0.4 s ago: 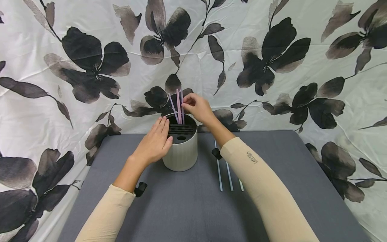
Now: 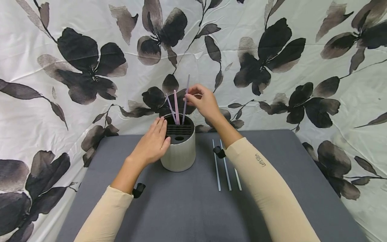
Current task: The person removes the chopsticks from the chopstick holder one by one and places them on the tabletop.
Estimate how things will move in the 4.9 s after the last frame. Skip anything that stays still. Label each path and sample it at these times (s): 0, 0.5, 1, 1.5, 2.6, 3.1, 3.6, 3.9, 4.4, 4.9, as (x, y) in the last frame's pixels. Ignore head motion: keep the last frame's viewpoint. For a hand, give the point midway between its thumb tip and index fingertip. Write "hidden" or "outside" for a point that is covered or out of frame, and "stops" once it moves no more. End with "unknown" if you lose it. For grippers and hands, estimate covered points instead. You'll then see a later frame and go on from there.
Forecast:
purple chopstick: (186, 100) (199, 90) (228, 87) (246, 112) (255, 156) (253, 161) (252, 162) stops
right hand: (190, 94) (205, 81) (237, 77) (254, 102) (258, 141) (254, 147) (252, 149) (252, 149) (251, 145) (234, 131)

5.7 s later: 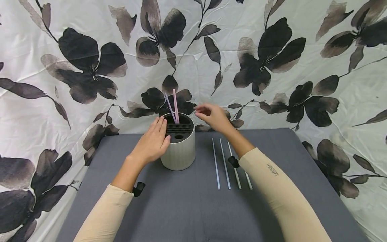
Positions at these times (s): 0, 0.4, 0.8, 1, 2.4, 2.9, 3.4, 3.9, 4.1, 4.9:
purple chopstick: (171, 108) (171, 108) (171, 108) (170, 109) (177, 103) (193, 97) (210, 96) (236, 112) (244, 122) (268, 159)
right hand: (199, 112) (187, 108) (179, 109) (176, 110) (180, 102) (195, 88) (218, 82) (247, 92) (254, 102) (275, 136)

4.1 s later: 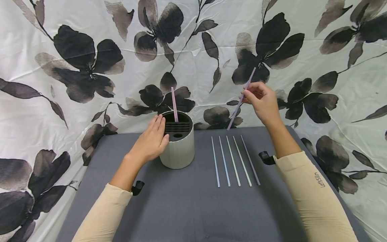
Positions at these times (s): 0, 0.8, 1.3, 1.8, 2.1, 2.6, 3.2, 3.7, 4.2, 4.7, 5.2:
purple chopstick: (241, 99) (265, 137) (264, 151) (259, 155) (258, 157) (258, 156) (257, 151) stops
right hand: (249, 90) (269, 125) (264, 138) (260, 144) (258, 145) (257, 146) (251, 137) (227, 124) (199, 112) (183, 106) (180, 106)

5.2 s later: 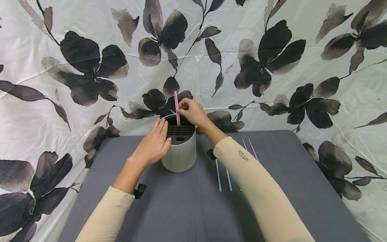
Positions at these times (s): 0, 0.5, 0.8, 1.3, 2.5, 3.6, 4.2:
pink chopstick: (178, 108) (182, 108) (187, 105) (205, 86) (263, 123) (270, 155) (268, 159)
right hand: (182, 109) (186, 103) (192, 95) (212, 77) (267, 112) (270, 143) (266, 147)

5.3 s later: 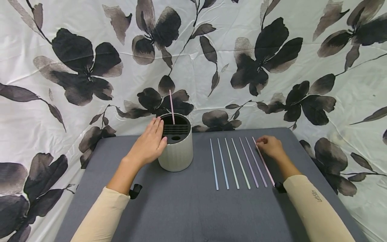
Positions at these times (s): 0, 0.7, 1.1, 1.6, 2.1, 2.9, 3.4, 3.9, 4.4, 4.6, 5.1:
pink chopstick: (172, 107) (172, 107) (172, 107) (172, 107) (172, 106) (173, 106) (178, 104) (194, 87) (218, 90) (229, 92) (250, 112)
right hand: (262, 143) (237, 128) (217, 120) (194, 109) (178, 106) (175, 105) (182, 93) (199, 76) (227, 75) (235, 80) (256, 100)

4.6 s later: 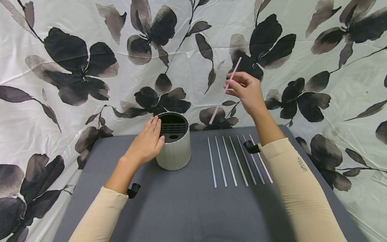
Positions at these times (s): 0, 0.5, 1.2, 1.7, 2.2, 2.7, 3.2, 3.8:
pink chopstick: (226, 91) (247, 110) (270, 136) (273, 150) (273, 156) (271, 157) stops
right hand: (232, 78) (252, 98) (273, 122) (274, 136) (273, 141) (270, 143) stops

